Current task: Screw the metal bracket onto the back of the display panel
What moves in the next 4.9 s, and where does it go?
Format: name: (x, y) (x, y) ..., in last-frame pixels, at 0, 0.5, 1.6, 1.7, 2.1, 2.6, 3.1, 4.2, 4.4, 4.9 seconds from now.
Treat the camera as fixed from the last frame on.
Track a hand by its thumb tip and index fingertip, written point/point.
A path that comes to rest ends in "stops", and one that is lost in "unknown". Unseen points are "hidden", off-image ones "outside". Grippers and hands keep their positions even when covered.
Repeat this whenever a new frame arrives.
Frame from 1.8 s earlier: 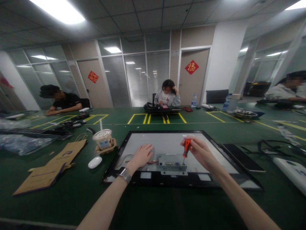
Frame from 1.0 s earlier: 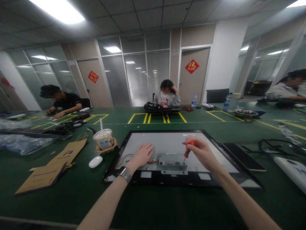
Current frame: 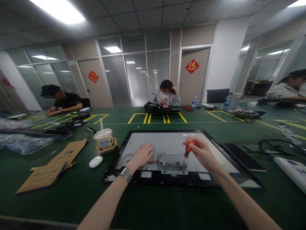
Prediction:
right hand: (188, 144)/(187, 143) (190, 142)/(187, 142) (187, 143)/(184, 140) (186, 144)/(186, 142) (188, 142)/(183, 136) (189, 141)/(183, 137) (187, 143)/(184, 138) (190, 141)/(184, 138) (189, 143)/(185, 141) (191, 141)/(186, 141)

